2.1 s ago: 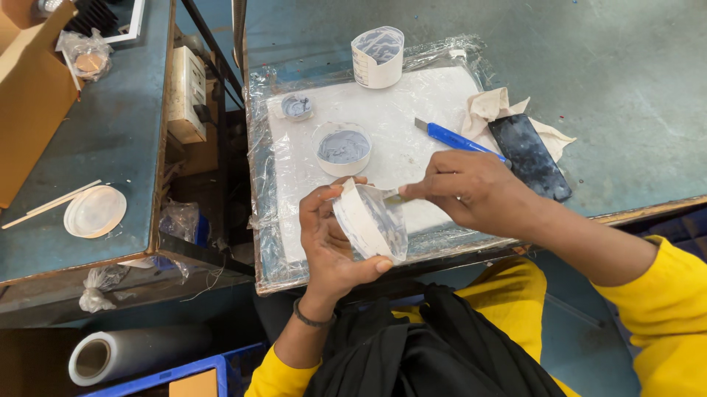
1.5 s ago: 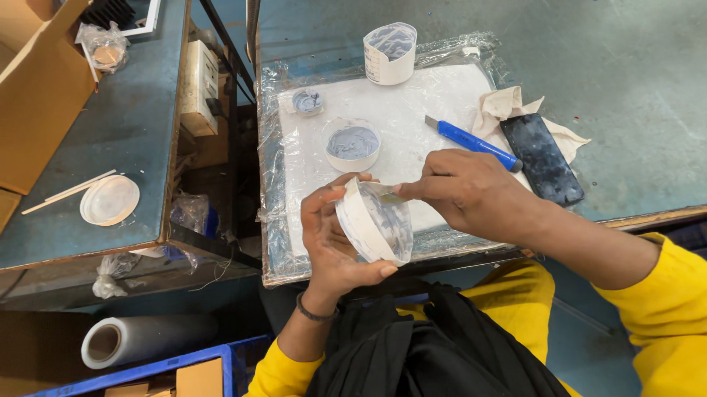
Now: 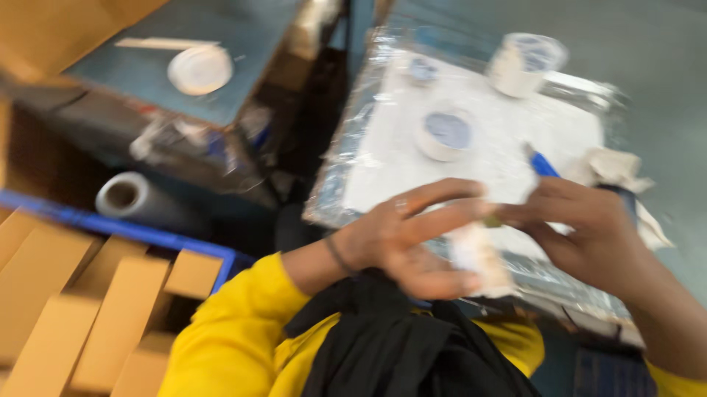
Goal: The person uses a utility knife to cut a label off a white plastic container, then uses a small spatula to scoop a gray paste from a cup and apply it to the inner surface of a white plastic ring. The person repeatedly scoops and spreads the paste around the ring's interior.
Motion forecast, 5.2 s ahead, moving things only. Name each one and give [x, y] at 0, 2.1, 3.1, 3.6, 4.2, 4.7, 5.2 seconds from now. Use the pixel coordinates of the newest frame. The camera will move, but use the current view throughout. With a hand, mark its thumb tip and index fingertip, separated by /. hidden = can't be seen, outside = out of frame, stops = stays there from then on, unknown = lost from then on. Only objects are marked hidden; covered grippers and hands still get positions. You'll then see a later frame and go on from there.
white plastic ring: [477, 251] [399, 164] [402, 163] [403, 166] stops
small yellowish spatula: [493, 216] hidden [455, 63] [461, 61] [461, 62] [464, 68] [458, 48]
left hand: [474, 271]/[477, 272] [421, 196]/[383, 138] [422, 195]/[386, 139] [422, 197]/[387, 141] stops
right hand: [520, 228]/[505, 216] [463, 64]/[470, 66] [470, 75]/[464, 72] [477, 74]/[473, 73] [468, 61]/[470, 62] [475, 67]/[475, 62] [466, 44]/[463, 48]

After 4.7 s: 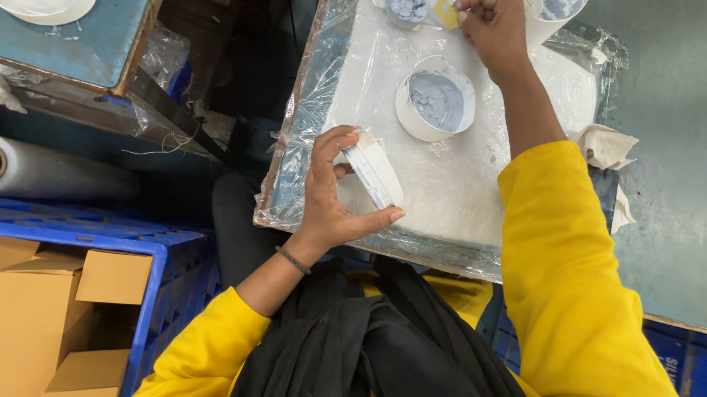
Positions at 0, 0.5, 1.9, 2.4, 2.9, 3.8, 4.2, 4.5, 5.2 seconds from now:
white plastic ring: [373, 171] [376, 173] [374, 164] [408, 252] [458, 312] [496, 335] [508, 358] [516, 367] [509, 376]
small yellowish spatula: [446, 13] outside hidden [532, 216] [494, 278] [514, 315] [514, 327] [517, 332] [522, 340]
left hand: [398, 213]/[355, 136] [400, 215]/[355, 137] [394, 205]/[350, 128] [388, 304]/[393, 177] [461, 374]/[438, 228] outside/[475, 277] outside/[505, 341] outside/[524, 386] [490, 377]/outside
right hand: [460, 15]/[462, 7] outside unknown

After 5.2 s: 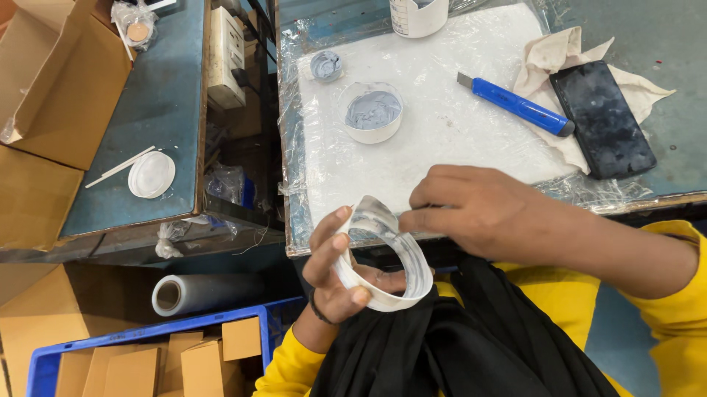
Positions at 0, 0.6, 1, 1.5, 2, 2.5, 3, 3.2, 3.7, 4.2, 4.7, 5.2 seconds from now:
white plastic ring: [382, 254] [369, 251] [371, 256] [377, 253] [367, 245] [382, 240] [389, 230] [395, 228] [389, 233] [382, 234] [388, 228] [386, 230]
small yellowish spatula: [395, 226] [385, 217] [393, 230] [370, 212] [376, 216] [368, 207] [364, 199] [363, 199] [366, 195] [372, 198] [365, 192] [362, 192]
left hand: [422, 273]/[364, 289] [422, 305]/[331, 243] [413, 295]/[345, 267] [401, 314]/[344, 213] [385, 302]/[334, 199] [351, 269]/[366, 186] [330, 230]/[387, 189] [339, 226]/[392, 187] [356, 260]/[369, 180] [367, 278]/[355, 181] [348, 252]/[370, 180] [343, 252]/[369, 179]
right hand: [432, 224]/[403, 219] [419, 217]/[395, 211] [423, 224]/[396, 220] [420, 211]/[382, 207] [422, 217]/[384, 209] [415, 207]/[376, 202] [409, 207]/[369, 196] [402, 205]/[367, 194] [412, 204]/[373, 193] [424, 204]/[385, 202] [410, 202]/[375, 190] [408, 201]/[374, 193]

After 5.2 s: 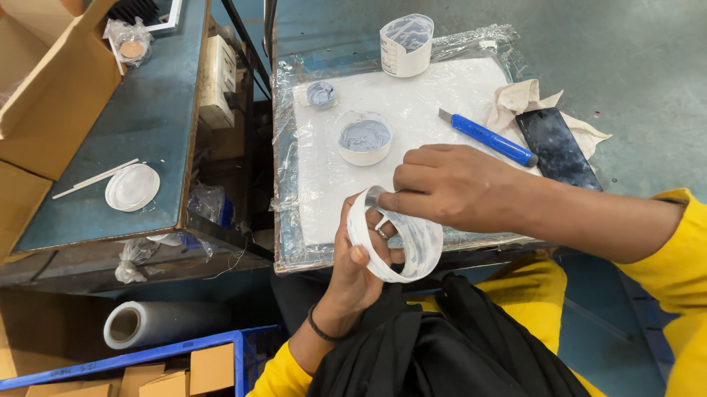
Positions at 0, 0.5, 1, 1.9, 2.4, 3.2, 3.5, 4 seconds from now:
white plastic ring: [394, 235] [359, 210] [317, 184] [322, 184] [319, 183] [325, 181] [324, 185] [330, 189]
small yellowish spatula: [374, 198] [387, 164] [342, 66] [337, 78] [345, 78] [347, 62] [343, 74] [351, 86]
left hand: [360, 250]/[375, 191] [331, 224]/[336, 178] [327, 198]/[295, 161] [333, 201]/[304, 161] [336, 201]/[305, 161] [343, 203]/[310, 161] [340, 204]/[307, 164] [342, 208]/[310, 169]
right hand: [416, 209]/[386, 199] [410, 150]/[401, 143] [348, 60]/[349, 58] [357, 82]/[360, 83] [366, 83]/[367, 83] [357, 67]/[358, 65] [352, 75]/[351, 73] [366, 84]/[360, 81]

